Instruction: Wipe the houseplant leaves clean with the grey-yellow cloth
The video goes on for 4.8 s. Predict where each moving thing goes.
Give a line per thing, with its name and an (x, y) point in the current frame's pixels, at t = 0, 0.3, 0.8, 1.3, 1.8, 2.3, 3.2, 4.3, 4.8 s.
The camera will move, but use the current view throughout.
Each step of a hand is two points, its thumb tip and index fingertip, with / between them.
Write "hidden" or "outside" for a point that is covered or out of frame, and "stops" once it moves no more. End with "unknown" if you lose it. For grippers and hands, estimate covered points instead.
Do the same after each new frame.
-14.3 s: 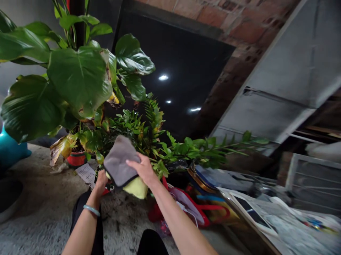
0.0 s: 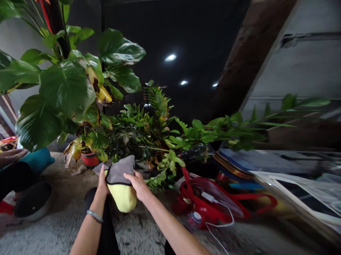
grey and yellow cloth: (121, 181) (127, 143) (140, 152) (131, 150) (133, 162) (135, 183) (139, 227) (114, 162) (118, 177)
left hand: (106, 165)/(115, 165) (105, 165)/(116, 165) (113, 167)/(120, 167) (111, 166)/(118, 168) (109, 167)/(117, 167) unknown
right hand: (123, 173)/(124, 170) (133, 143)/(134, 141) (147, 148)/(148, 145) (138, 147)/(135, 147) (141, 154)/(141, 154) (143, 179)/(145, 179) (145, 215)/(140, 212) (136, 161)/(136, 165) (142, 168)/(143, 173)

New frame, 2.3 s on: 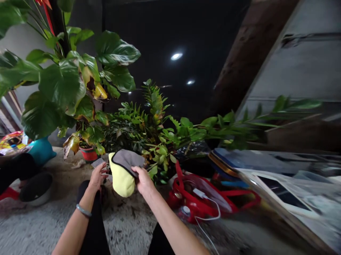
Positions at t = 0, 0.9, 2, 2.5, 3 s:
grey and yellow cloth: (125, 171) (124, 205) (105, 151) (110, 166) (119, 180)
right hand: (132, 168)/(133, 168) (128, 195)/(125, 193) (129, 155)/(128, 158) (134, 161)/(134, 165) (134, 160)/(132, 163)

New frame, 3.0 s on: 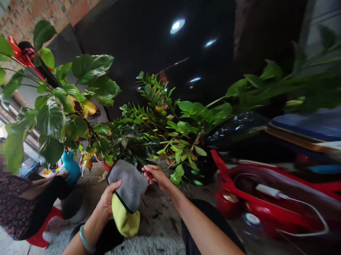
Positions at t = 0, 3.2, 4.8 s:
grey and yellow cloth: (127, 194) (126, 178) (137, 175)
left hand: (122, 181)/(127, 182) (125, 174)/(127, 174) (137, 162)/(138, 161)
right hand: (144, 167)/(143, 171) (142, 166)/(141, 169) (150, 164)/(153, 167)

